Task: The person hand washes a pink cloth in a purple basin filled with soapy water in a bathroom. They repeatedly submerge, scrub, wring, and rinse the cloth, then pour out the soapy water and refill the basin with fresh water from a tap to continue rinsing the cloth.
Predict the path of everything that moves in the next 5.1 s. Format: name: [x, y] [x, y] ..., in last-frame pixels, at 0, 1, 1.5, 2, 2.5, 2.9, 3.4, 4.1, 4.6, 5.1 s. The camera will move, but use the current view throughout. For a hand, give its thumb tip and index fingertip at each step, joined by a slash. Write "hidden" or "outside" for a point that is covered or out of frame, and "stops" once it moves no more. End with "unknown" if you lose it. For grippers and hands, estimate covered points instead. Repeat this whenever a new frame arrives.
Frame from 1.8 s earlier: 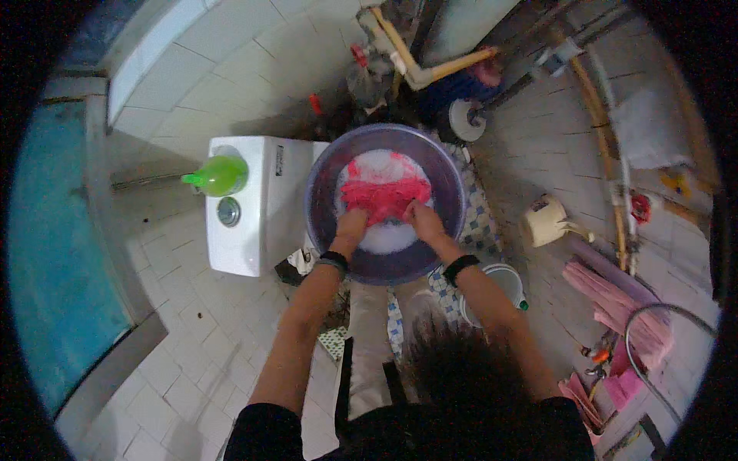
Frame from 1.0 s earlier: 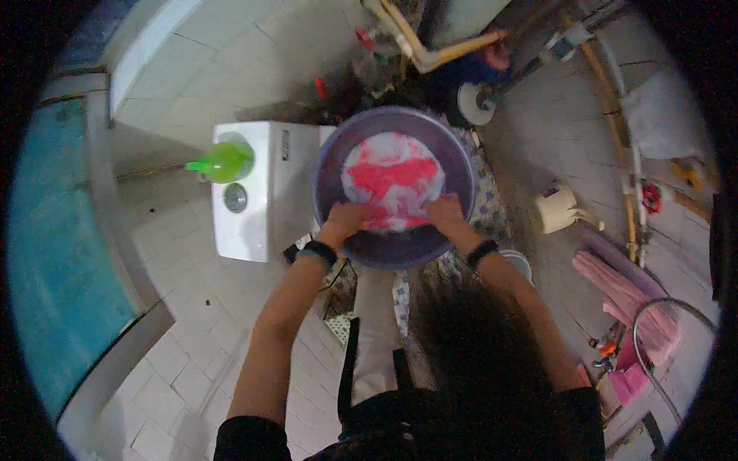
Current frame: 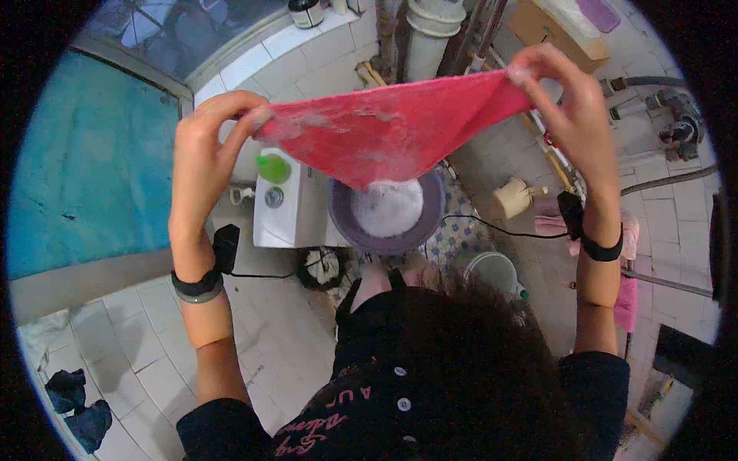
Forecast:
pink cloth: [390, 129] [384, 208] [382, 193] [387, 125] [382, 130] [383, 185] [387, 199] [381, 166] [376, 83] [380, 156]
left hand: [262, 114]/[261, 108] [380, 233]/[376, 228] [341, 217]/[344, 216] [251, 94]/[251, 96] [283, 114]/[282, 110] [359, 194]/[361, 190] [378, 216]/[376, 215] [310, 157]/[307, 153] [167, 31]/[170, 21] [326, 160]/[326, 156]
right hand: [517, 77]/[518, 65] [400, 231]/[400, 228] [437, 202]/[437, 198] [536, 63]/[536, 48] [495, 77]/[489, 69] [409, 185]/[407, 182] [398, 215]/[398, 211] [475, 126]/[478, 117] [593, 1]/outside [440, 144]/[434, 138]

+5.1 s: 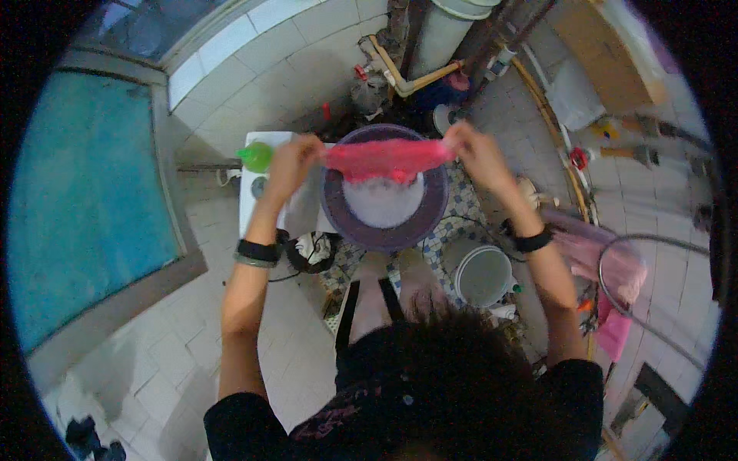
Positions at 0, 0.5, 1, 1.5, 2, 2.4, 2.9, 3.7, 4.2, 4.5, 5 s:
pink cloth: [385, 158] [382, 189] [382, 190] [383, 214] [409, 265] [389, 173] [383, 186] [384, 194] [407, 219] [436, 215] [397, 153]
left hand: [319, 158]/[320, 153] [378, 212]/[376, 204] [350, 217]/[348, 216] [307, 208]/[304, 201] [82, 189]/[89, 161] [289, 134]/[285, 127] [371, 174]/[370, 170] [334, 207]/[333, 206] [264, 168]/[254, 153] [97, 123]/[101, 100] [220, 87]/[214, 76]
right hand: [457, 149]/[451, 141] [399, 214]/[401, 216] [423, 209]/[423, 208] [490, 191]/[487, 183] unknown

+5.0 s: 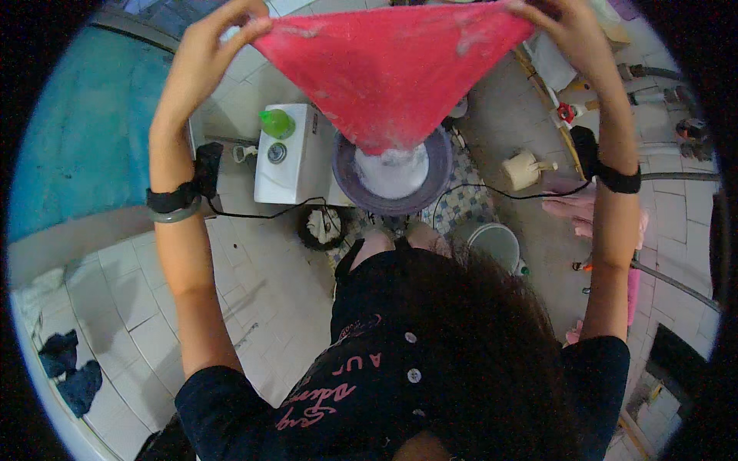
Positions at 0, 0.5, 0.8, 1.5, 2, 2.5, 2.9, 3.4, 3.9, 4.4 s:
pink cloth: [390, 69] [386, 156] [388, 179] [390, 140] [405, 67] [397, 45] [386, 116] [392, 177] [392, 170] [401, 103]
left hand: [269, 24]/[264, 21] [377, 173]/[377, 172] [376, 198]/[374, 197] [315, 135]/[312, 130] [209, 26]/[196, 21] [226, 11]/[217, 6] [334, 121]/[337, 118] [374, 196]/[374, 199] [339, 185]/[342, 183] [238, 66]/[231, 65]
right hand: [519, 6]/[519, 4] [404, 169]/[404, 169] [412, 200]/[413, 199] [471, 123]/[469, 118] [599, 30]/[598, 15] outside [436, 106]/[436, 105] [411, 194]/[413, 193] [445, 175]/[445, 174] [570, 46]/[569, 36]

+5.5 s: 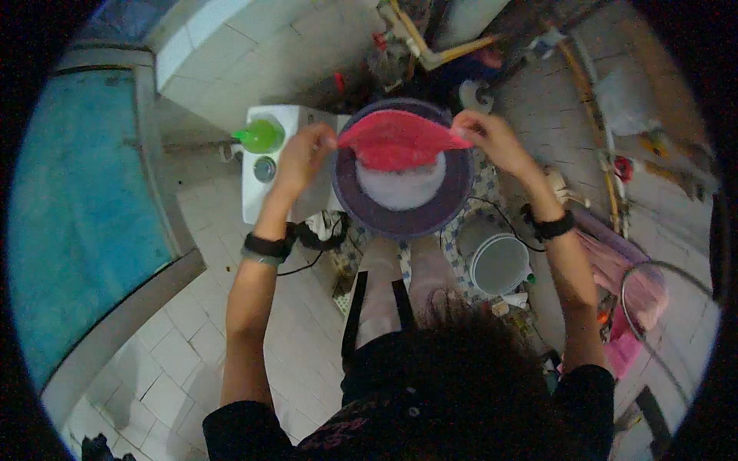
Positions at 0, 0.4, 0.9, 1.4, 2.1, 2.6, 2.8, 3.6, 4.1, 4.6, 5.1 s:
pink cloth: [398, 139] [391, 168] [399, 178] [436, 240] [529, 128] [499, 194] [457, 175] [374, 151] [371, 164] [406, 167] [402, 166]
left hand: [329, 144]/[331, 137] [392, 187]/[392, 184] [358, 191]/[356, 190] [359, 148]/[346, 117] [456, 199]/[462, 127] [437, 166]/[445, 144] [444, 174]/[454, 150] [311, 170]/[309, 138] [367, 195]/[359, 166] [416, 192]/[412, 173] [387, 163]/[406, 160]
right hand: [461, 132]/[458, 127] [418, 184]/[418, 183] [445, 192]/[445, 191] [549, 174]/[531, 143] unknown

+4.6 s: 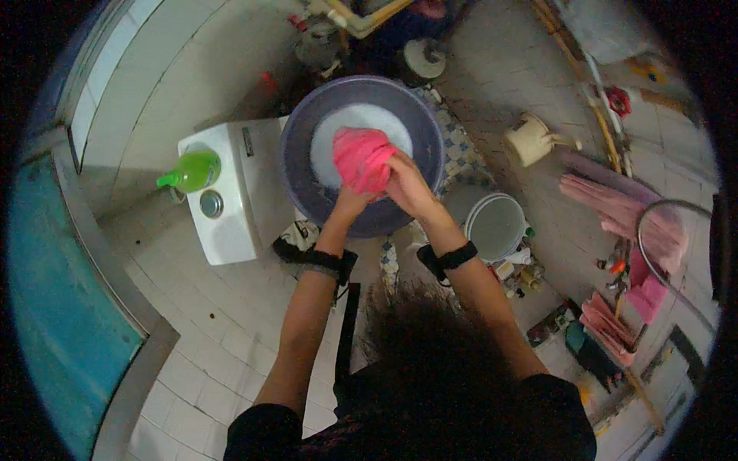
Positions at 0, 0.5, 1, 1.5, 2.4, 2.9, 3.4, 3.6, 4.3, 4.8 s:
pink cloth: [363, 159] [360, 159] [370, 159] [369, 168] [375, 178] [376, 163] [376, 172] [372, 169] [381, 163] [375, 177]
left hand: [383, 183]/[374, 164] [342, 161]/[363, 151] [357, 160]/[377, 157] [361, 166]/[376, 168] [391, 195]/[380, 172] [377, 168]/[395, 174] [394, 183]/[389, 173] [390, 179]/[368, 160] [384, 164]/[395, 171] [393, 197]/[388, 191]
right hand: [380, 154]/[366, 139] [381, 177]/[367, 159] [397, 136]/[380, 138] [361, 149]/[355, 154] [363, 162]/[362, 154] [378, 134]/[356, 133] [353, 152]/[347, 143] [361, 145]/[358, 139] [381, 140]/[364, 132] [354, 158]/[351, 152]

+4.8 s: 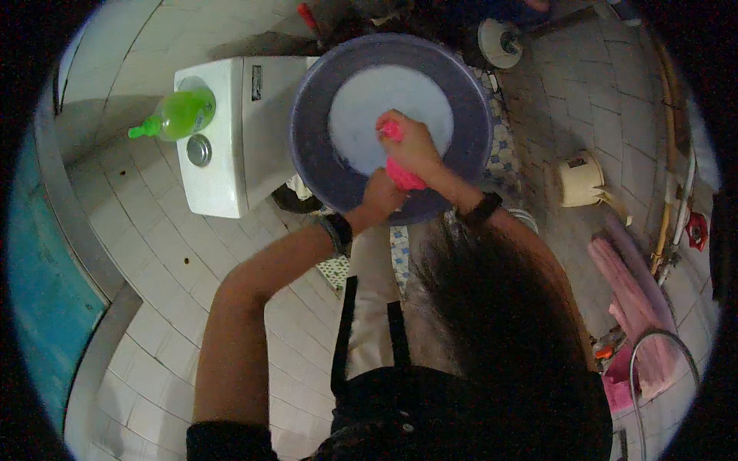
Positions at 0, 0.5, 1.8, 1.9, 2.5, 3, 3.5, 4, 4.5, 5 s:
pink cloth: [400, 159] [406, 146] [289, 134] [292, 135] [368, 162] [432, 167] [413, 152] [393, 146] [390, 144] [396, 147]
purple plastic basin: [391, 129] [391, 129] [387, 126] [389, 126] [474, 208] [507, 221] [505, 177] [498, 181] [502, 186] [508, 192]
left hand: [413, 186]/[409, 177] [422, 185]/[423, 168] [316, 150]/[300, 131] [319, 154]/[307, 140] [394, 187]/[388, 179] [455, 191]/[450, 181] [431, 175]/[429, 167] [407, 173]/[408, 171] [400, 173]/[397, 173] [402, 177]/[401, 174]
right hand: [381, 131]/[380, 123] [385, 122]/[384, 114] [425, 185]/[436, 179] [431, 185]/[440, 181] [509, 257]/[508, 257] [550, 243]/[548, 250] [552, 209]/[553, 211] [541, 207]/[541, 205] [547, 199]/[548, 206] [558, 217]/[560, 217]

